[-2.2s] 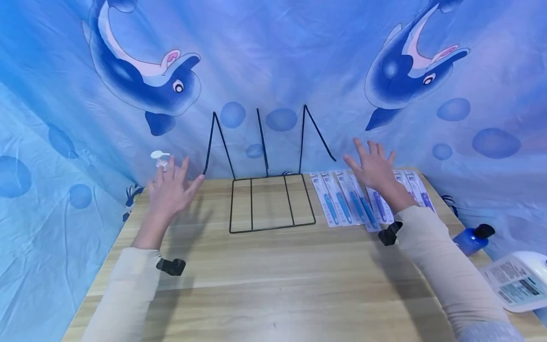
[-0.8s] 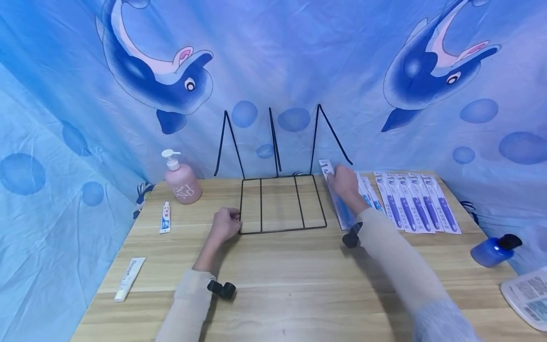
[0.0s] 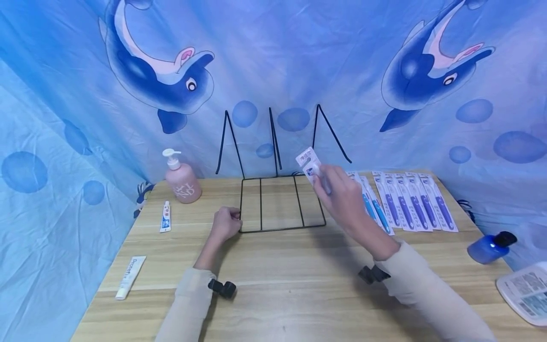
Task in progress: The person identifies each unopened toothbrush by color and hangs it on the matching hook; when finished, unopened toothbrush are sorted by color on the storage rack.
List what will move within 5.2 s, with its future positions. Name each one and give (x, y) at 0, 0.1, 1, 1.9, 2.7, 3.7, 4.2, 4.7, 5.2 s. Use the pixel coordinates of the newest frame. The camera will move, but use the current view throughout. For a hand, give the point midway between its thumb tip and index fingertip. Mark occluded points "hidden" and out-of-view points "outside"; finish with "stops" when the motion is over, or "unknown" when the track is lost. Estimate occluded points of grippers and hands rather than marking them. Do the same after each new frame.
blue toothbrush pack: (323, 184) (321, 184) (289, 178) (268, 142) stops
blue toothbrush pack: (345, 195) (345, 195) (345, 195) (345, 195) (345, 195) (344, 197) (346, 194) (336, 189) (318, 187)
right hand: (312, 174) (310, 175) (284, 172) (269, 128) (278, 136) (340, 184) (342, 174) (326, 169) (309, 177)

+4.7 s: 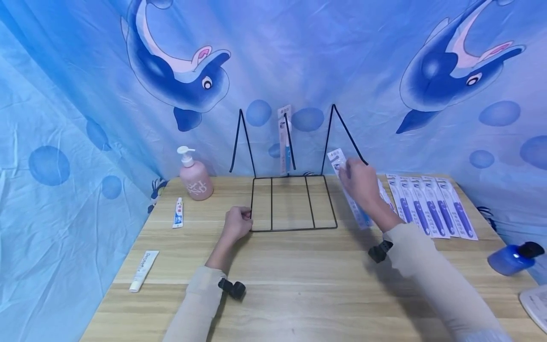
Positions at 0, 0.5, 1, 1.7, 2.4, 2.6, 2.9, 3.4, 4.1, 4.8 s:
blue toothbrush pack: (350, 190) (334, 188) (320, 196) (295, 172) (286, 145) stops
right hand: (339, 170) (322, 177) (309, 186) (291, 163) (281, 131) (281, 127) (281, 128) (303, 146) (370, 180) (368, 183)

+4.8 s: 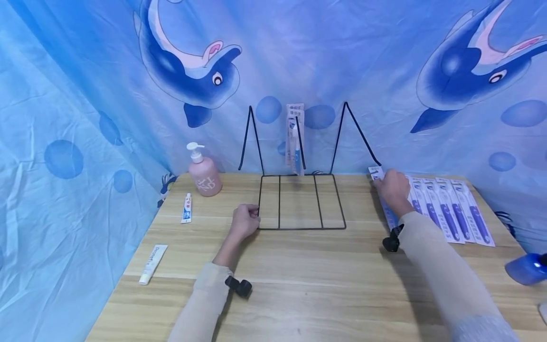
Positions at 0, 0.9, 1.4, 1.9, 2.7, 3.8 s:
blue toothbrush pack: (384, 199) (350, 195) (336, 194) (320, 196) (294, 153) (294, 143)
right hand: (379, 184) (341, 174) (327, 181) (311, 186) (293, 140) (296, 142)

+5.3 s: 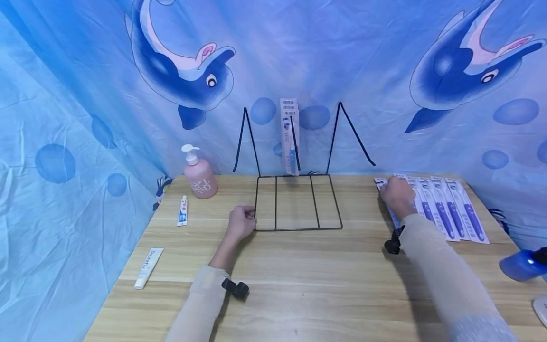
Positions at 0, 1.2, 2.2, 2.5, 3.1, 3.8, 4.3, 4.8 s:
blue toothbrush pack: (391, 209) (361, 191) (317, 196) (310, 188) (298, 164) (293, 146) stops
right hand: (386, 188) (352, 170) (305, 186) (301, 180) (292, 149) (287, 130) (287, 138) (336, 162)

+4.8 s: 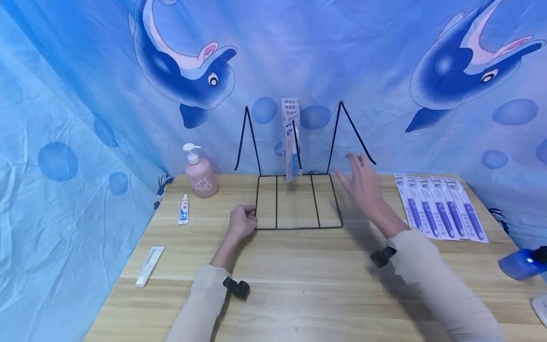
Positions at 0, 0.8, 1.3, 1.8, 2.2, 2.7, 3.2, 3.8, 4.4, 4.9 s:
purple toothbrush pack: (409, 203) (409, 203) (407, 202) (409, 196) (413, 193) (410, 181) (404, 190) (384, 196) (350, 159) (339, 135)
right hand: (337, 161) (406, 183) (402, 186) (407, 180) (407, 170) (407, 156) (400, 170) (377, 178) (353, 148) (340, 124)

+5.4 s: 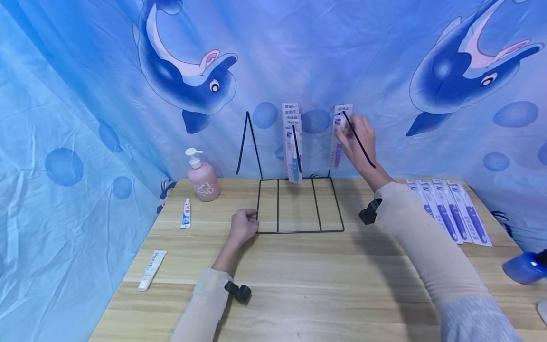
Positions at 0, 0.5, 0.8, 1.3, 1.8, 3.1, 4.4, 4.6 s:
purple toothbrush pack: (423, 201) (423, 201) (423, 201) (423, 201) (420, 199) (435, 175) (382, 198) (372, 179)
right hand: (339, 127) (362, 144) (410, 157) (419, 188) (421, 192) (410, 161) (373, 180) (366, 167)

